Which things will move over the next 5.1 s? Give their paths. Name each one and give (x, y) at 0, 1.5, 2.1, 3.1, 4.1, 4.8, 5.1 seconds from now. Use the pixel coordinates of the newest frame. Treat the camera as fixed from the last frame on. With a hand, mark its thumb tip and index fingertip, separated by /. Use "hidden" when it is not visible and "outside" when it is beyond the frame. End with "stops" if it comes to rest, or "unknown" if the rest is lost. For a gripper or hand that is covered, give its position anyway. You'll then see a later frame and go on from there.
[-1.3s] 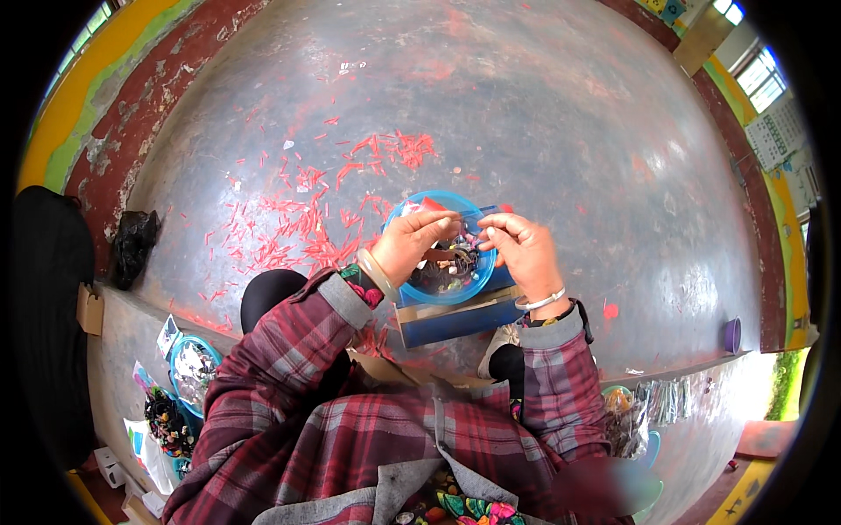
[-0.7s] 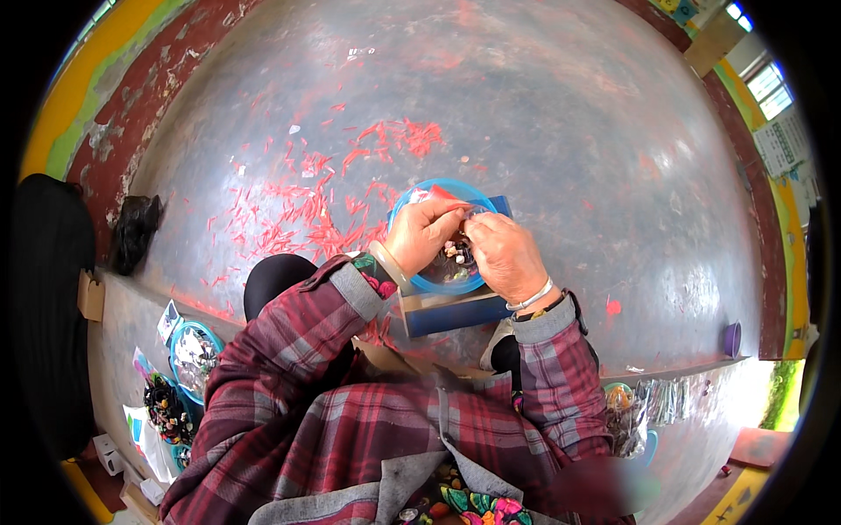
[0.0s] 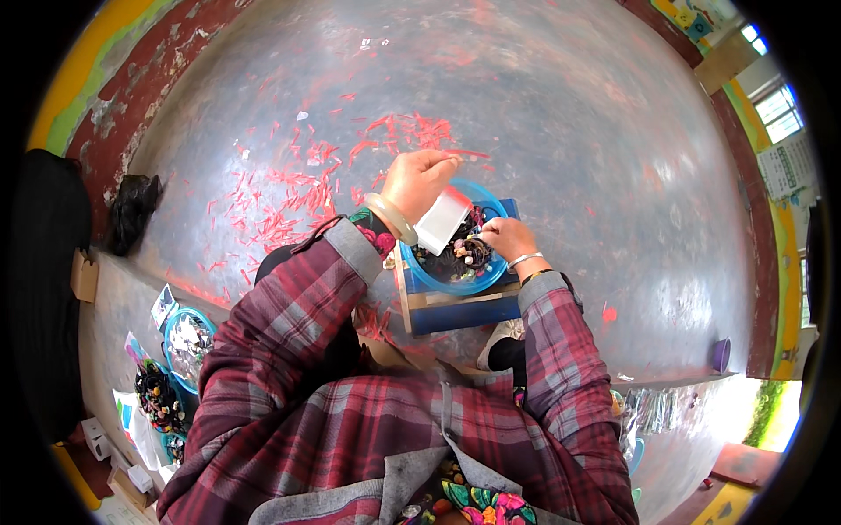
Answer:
clear self-seal plastic bag: (465, 156) (478, 210) (489, 214) (487, 221) (486, 225) (490, 221) (491, 219)
black hair tie: hidden (496, 213) (495, 219) (484, 226) stops
red peel-off strip: (468, 154) hidden hidden (492, 206) (495, 207) (495, 196) (499, 194)
left hand: (451, 161)/(455, 163) (476, 217)/(472, 216) (472, 218)/(481, 214) (475, 210)/(484, 214) (483, 206)/(498, 209) (473, 191)/(492, 196) (477, 196)/(493, 196)
right hand: (485, 236)/(486, 231) (517, 216)/(519, 208) (517, 220)/(511, 212) (517, 221)/(507, 207) (516, 225)/(502, 213) (507, 215)/(506, 201) (506, 213)/(503, 210)

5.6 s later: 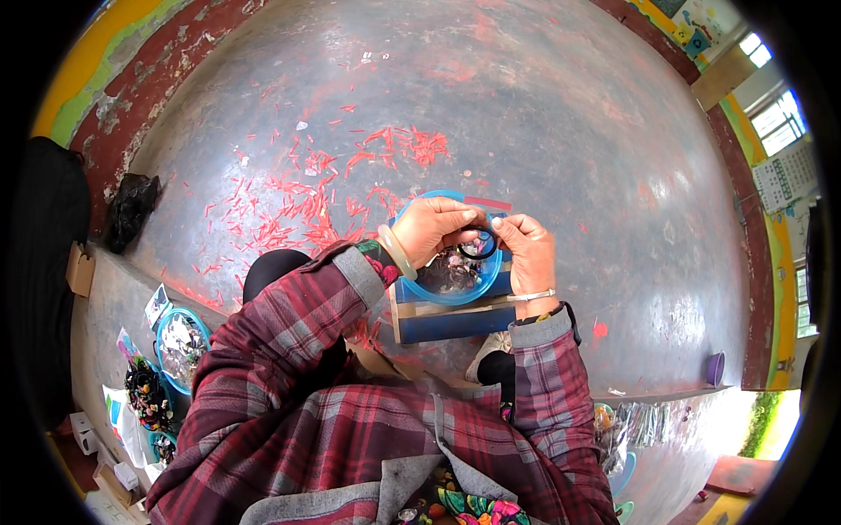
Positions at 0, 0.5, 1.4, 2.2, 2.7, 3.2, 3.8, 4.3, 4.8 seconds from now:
clear self-seal plastic bag: (481, 230) (480, 229) (475, 232) (475, 237) (474, 238) (475, 233) (457, 240) stops
black hair tie: (477, 243) (475, 243) hidden hidden hidden (476, 231) (454, 242) stops
red peel-off strip: (488, 203) (486, 201) hidden hidden hidden (493, 237) (574, 248) hidden hidden
left hand: (468, 210)/(482, 213) (465, 205)/(479, 208) (471, 239)/(477, 236) (471, 243)/(472, 243) (470, 244)/(471, 243) (469, 241)/(477, 235) (453, 208)/(467, 216) stops
right hand: (496, 220)/(497, 226) (499, 217)/(499, 226) (482, 234)/(483, 232) (479, 238)/(484, 238) (479, 237)/(484, 239) (500, 228)/(500, 228) (577, 257)/(579, 251) (573, 259)/(569, 240) (592, 245)/(584, 231)

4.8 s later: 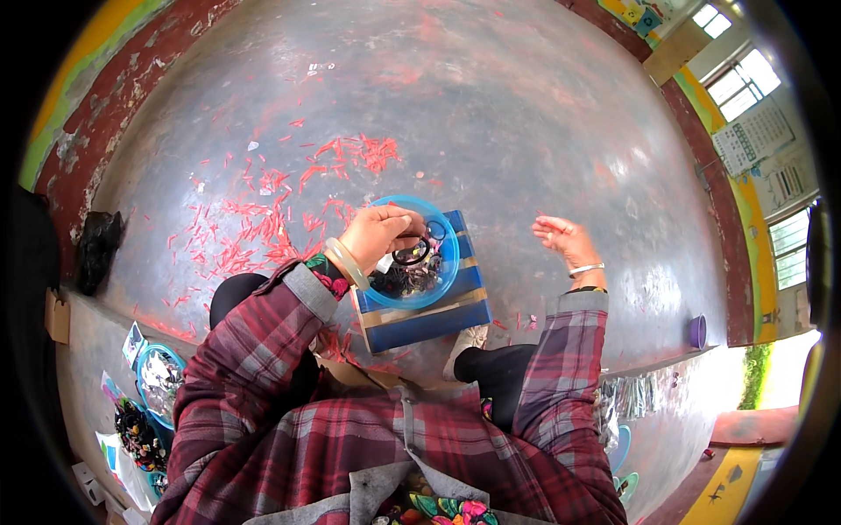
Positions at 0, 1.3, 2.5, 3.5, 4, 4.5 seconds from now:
clear self-seal plastic bag: (413, 247) (428, 247) (431, 255) (430, 246) (434, 247) (433, 255)
black hair tie: (410, 249) (427, 250) (433, 259) (429, 249) (434, 250) (435, 257)
left hand: (406, 216)/(421, 221) (413, 211)/(430, 215) (418, 223)/(435, 229) (423, 222)/(431, 227) (421, 215)/(434, 224) (430, 226)/(436, 234)
right hand: (549, 231)/(540, 218) (452, 231)/(450, 221) (454, 234)/(445, 228) (445, 229)/(440, 220) (448, 226)/(448, 230) (445, 228)/(447, 232)

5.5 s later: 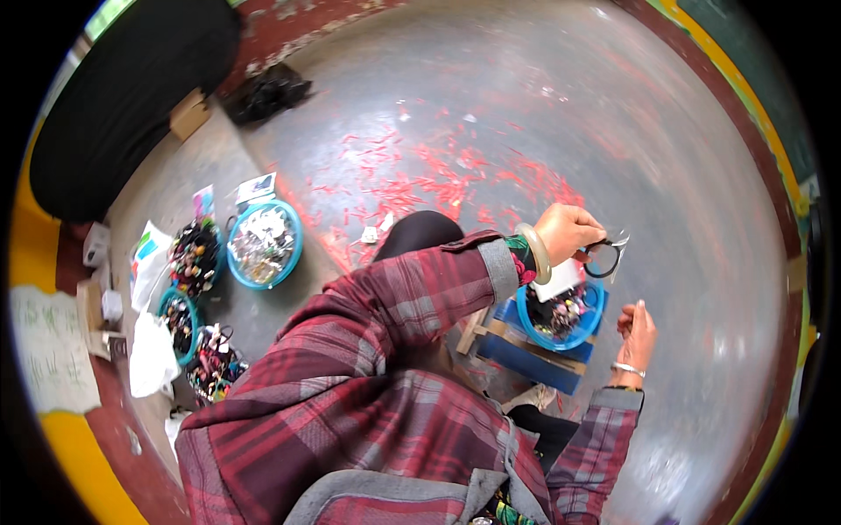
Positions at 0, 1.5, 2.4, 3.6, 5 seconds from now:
left hand: (600, 231)/(600, 236) (238, 244)/(240, 246) (568, 250)/(566, 261) (555, 242)/(558, 247) (569, 257)/(571, 261)
right hand: (642, 301)/(625, 309) (613, 299)/(603, 310) (618, 307)/(609, 314) (565, 294)/(567, 303) (604, 296)/(599, 301)

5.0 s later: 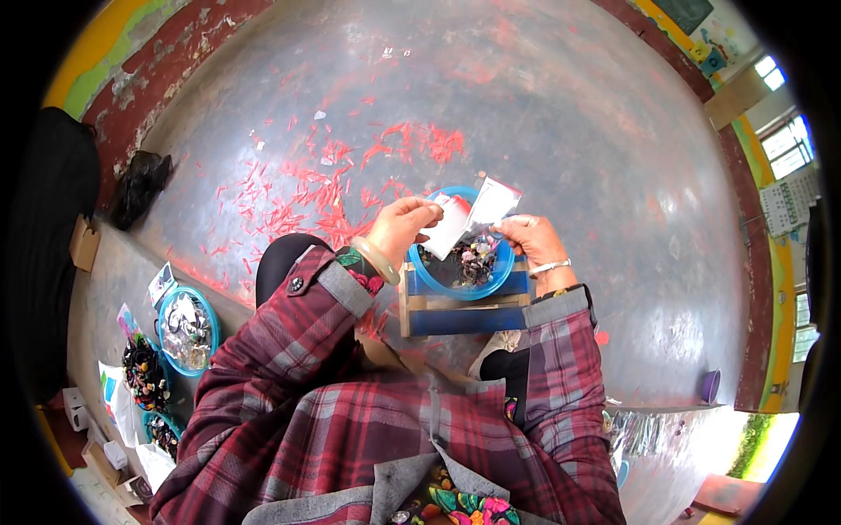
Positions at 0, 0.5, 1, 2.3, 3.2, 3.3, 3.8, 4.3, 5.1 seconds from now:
clear self-seal plastic bag: (491, 203) (508, 216) (511, 208) (493, 214) (490, 206) (492, 209) (492, 208) (500, 212) (483, 202)
left hand: (436, 208)/(443, 210) (495, 212)/(500, 216) (494, 219)/(502, 220) (482, 213)/(492, 218) (482, 222)/(482, 224) (484, 223)/(479, 226) (489, 222)/(471, 226) (485, 217)/(477, 217) (478, 214)/(485, 220)
right hand: (498, 225)/(497, 232) (511, 234)/(503, 228) (510, 230)/(508, 231) (501, 227)/(498, 225) (502, 224)/(495, 216) (499, 227)/(493, 221) (501, 226)/(495, 223) (510, 221)/(518, 224) (482, 236)/(490, 233)

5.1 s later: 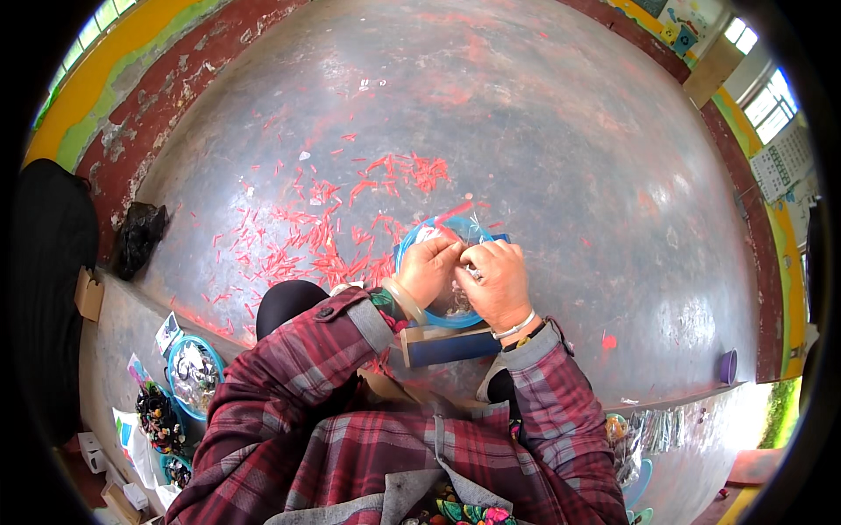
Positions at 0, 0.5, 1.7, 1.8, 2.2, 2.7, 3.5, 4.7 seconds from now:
clear self-seal plastic bag: (461, 232) (473, 258) (471, 263) (470, 264) (467, 267) (469, 263) (464, 267) (453, 262)
left hand: (458, 245)/(466, 249) (462, 268)/(464, 264) (459, 269)/(458, 263) (460, 269)/(460, 263) (456, 253)/(462, 252) (456, 247)/(466, 250) (455, 241)/(468, 241) (466, 255)/(467, 252)
right hand: (463, 267)/(470, 263) (484, 262)/(483, 245) (485, 253)/(485, 253) (485, 254)/(485, 253) (489, 250)/(481, 252) (495, 250)/(479, 258) (490, 251)/(476, 261) (477, 270)/(466, 245)

